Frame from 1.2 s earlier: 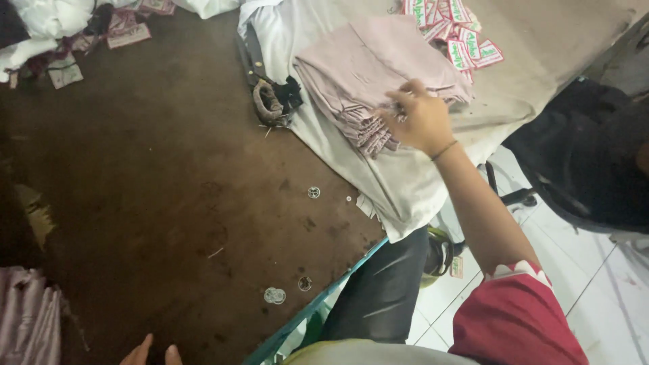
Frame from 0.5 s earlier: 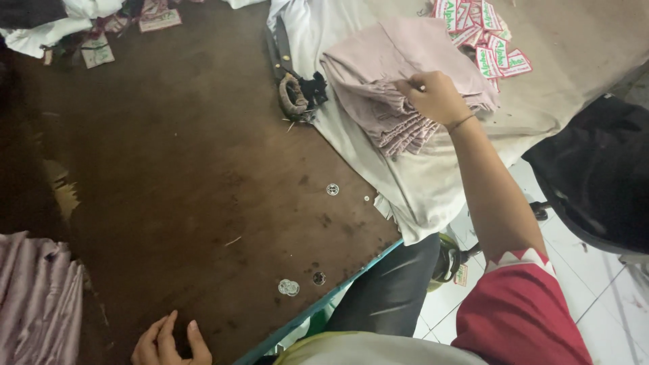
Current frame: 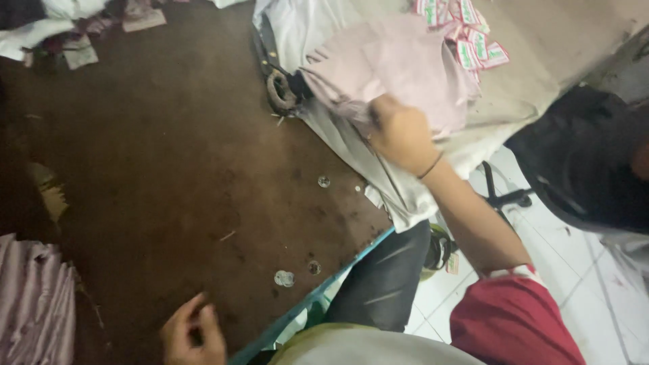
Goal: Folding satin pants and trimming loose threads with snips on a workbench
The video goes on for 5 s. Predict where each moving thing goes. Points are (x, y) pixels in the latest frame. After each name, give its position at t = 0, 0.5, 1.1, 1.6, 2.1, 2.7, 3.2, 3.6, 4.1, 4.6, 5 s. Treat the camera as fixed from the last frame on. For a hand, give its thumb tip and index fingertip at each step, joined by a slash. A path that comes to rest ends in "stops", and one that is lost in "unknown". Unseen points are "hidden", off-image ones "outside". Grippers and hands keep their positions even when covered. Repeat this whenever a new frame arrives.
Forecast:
pale pink satin pants: (390, 76) (322, 187) (288, 224) (205, 192) (201, 193) (198, 194) (174, 170) (192, 182) (194, 191) (198, 188) (202, 182)
black thread snips: (374, 118) (377, 138) (380, 165) (322, 171) (315, 181) (290, 195) (277, 173) (266, 155) (254, 202) (260, 178) (267, 172)
left hand: (206, 306)/(199, 298) (288, 220)/(296, 234) (239, 244)/(224, 224) (117, 292)/(99, 276) (198, 270)/(180, 243) (185, 267)/(184, 258) (60, 126)/(54, 123) (199, 243)/(189, 227) (191, 235)/(193, 235) (182, 226)/(186, 225) (175, 216)/(180, 220)
right hand: (374, 119)/(374, 123) (378, 177)/(398, 168) (349, 191)/(357, 170) (302, 182)/(316, 179) (301, 194)/(315, 198) (285, 209)/(276, 194) unknown

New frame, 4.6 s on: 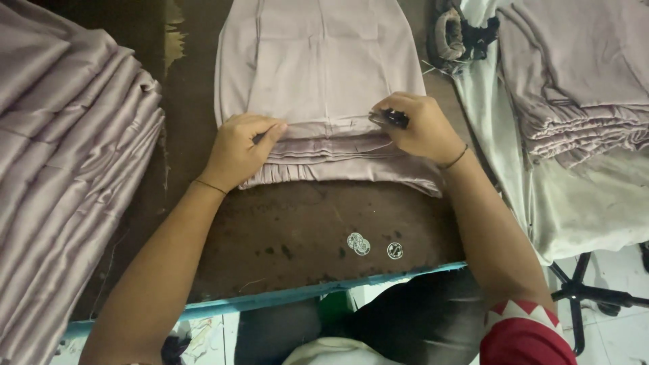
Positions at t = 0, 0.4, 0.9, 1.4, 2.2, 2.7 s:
pale pink satin pants: (322, 94) (331, 88) (336, 90) (328, 90) (327, 108) (327, 99)
black thread snips: (389, 118) (399, 115) (399, 125) (389, 137) (391, 103) (399, 93)
left hand: (284, 128)/(288, 130) (286, 112)/(287, 120) (289, 109)/(296, 100) (322, 141)/(333, 130) (334, 138)/(340, 130) (331, 120)/(335, 109)
right hand: (380, 127)/(376, 112) (390, 126)/(384, 110) (387, 140)/(381, 114) (372, 148)/(363, 141) (379, 112)/(372, 116) (394, 99)/(383, 93)

